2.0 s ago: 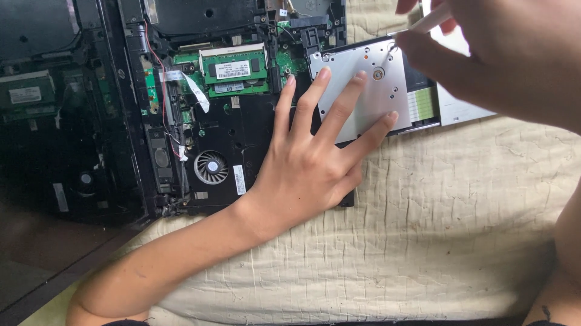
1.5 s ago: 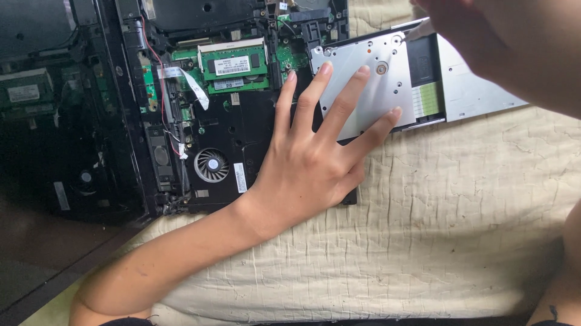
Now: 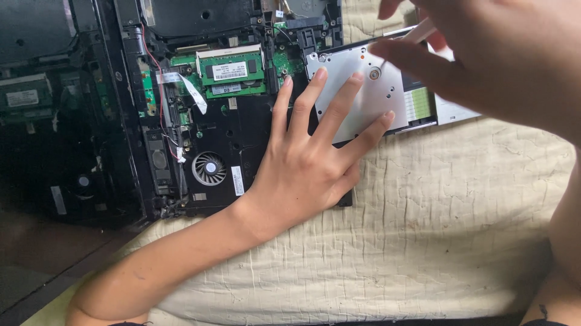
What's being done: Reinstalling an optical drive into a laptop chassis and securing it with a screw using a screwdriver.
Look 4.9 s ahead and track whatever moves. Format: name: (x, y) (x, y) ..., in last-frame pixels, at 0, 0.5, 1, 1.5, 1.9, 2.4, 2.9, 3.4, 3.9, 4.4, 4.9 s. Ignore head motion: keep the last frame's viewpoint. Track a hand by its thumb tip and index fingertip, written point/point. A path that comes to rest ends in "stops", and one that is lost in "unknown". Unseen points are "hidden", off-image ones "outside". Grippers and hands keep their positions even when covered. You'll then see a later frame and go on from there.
small white screwdriver: (420, 32) (421, 35) (400, 50) (394, 41) (412, 24) (406, 26) (412, 31) (404, 39) (403, 40) (403, 36) (411, 35)
right hand: (395, 42)/(400, 21) (414, 50)/(410, 14) (399, 25)/(408, 27) (402, 18)/(409, 29) (410, 40)/(400, 29) (402, 39)/(416, 48) (384, 39)/(393, 53) (392, 50)/(382, 32) (397, 61)/(399, 46) (384, 45)/(389, 47) (378, 47)/(388, 52)

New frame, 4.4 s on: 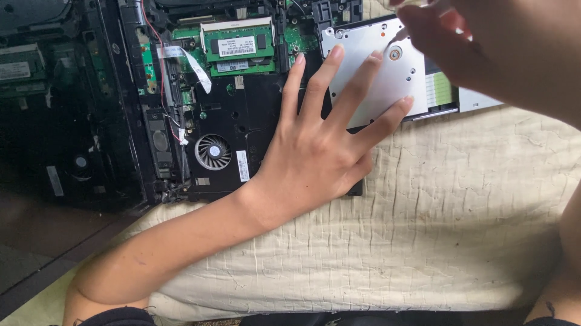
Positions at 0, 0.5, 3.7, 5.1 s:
right hand: (411, 21)/(416, 23) (404, 23)/(414, 29) (403, 21)/(400, 9) unknown

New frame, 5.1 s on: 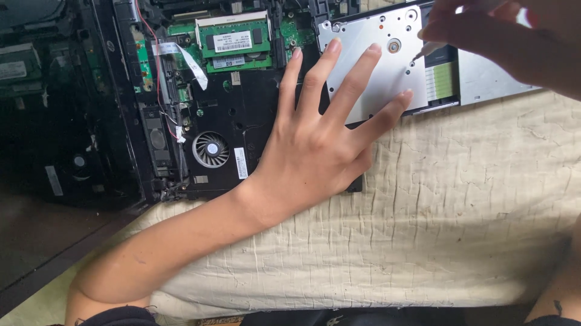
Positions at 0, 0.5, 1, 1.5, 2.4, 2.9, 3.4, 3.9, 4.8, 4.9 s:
small white screwdriver: hidden (454, 36) (445, 46) (429, 58) (436, 55) (457, 40) (455, 48) (461, 46) (475, 41) (467, 47)
left hand: (367, 132)/(408, 94) (370, 134)/(409, 93) (369, 134)/(410, 93) (369, 134)/(411, 94) (373, 129)/(419, 90) (373, 130)/(419, 92) (373, 133)/(420, 92) (376, 132)/(421, 92) (374, 131)/(417, 90) (375, 132)/(417, 89)

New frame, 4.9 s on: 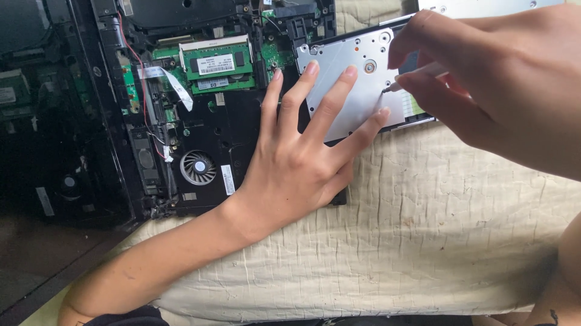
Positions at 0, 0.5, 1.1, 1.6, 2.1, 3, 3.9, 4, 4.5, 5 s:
small white screwdriver: (427, 72) (425, 78) (423, 86) (423, 82) (424, 80) (419, 81) (423, 85) (421, 85) (399, 88) (394, 93)
right hand: (414, 80)/(408, 67) (407, 81)/(417, 84) (423, 93)/(411, 80) (406, 83)/(417, 78) (407, 81)/(412, 79) (407, 83)/(413, 80) (429, 89)/(417, 81) (426, 88)/(410, 80) (415, 81)/(409, 85) (414, 80)/(399, 81)

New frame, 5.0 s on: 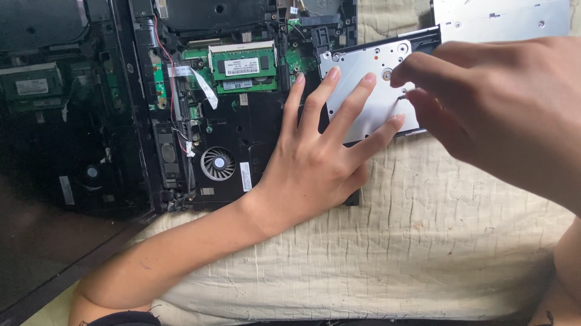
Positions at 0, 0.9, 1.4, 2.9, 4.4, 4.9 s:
small white screwdriver: (409, 94) (387, 129) (388, 128) (397, 128) (391, 129) (400, 131)
left hand: (360, 151)/(401, 115) (362, 136)/(387, 99) (359, 141)/(383, 104) (365, 138)/(387, 108) (363, 140)/(379, 118) (362, 141)/(388, 106)
right hand: (428, 83)/(414, 83) (412, 124)/(418, 127) (403, 118)/(406, 124) (409, 144)/(405, 115) (395, 131)/(412, 127) (426, 134)/(408, 123)

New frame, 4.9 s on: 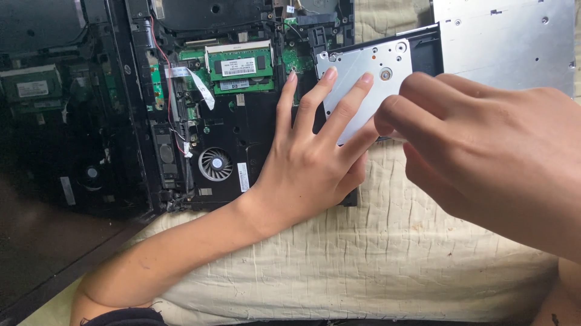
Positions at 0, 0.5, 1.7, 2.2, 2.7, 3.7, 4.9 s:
small white screwdriver: (396, 135) (401, 131) hidden (385, 131) (392, 131) (388, 131) hidden
right hand: (423, 139)/(404, 127) (393, 131)/(436, 135) (426, 139)/(409, 126) (413, 121)/(426, 132) (390, 144)/(409, 118) (420, 134)/(404, 115) (387, 131)/(414, 122)

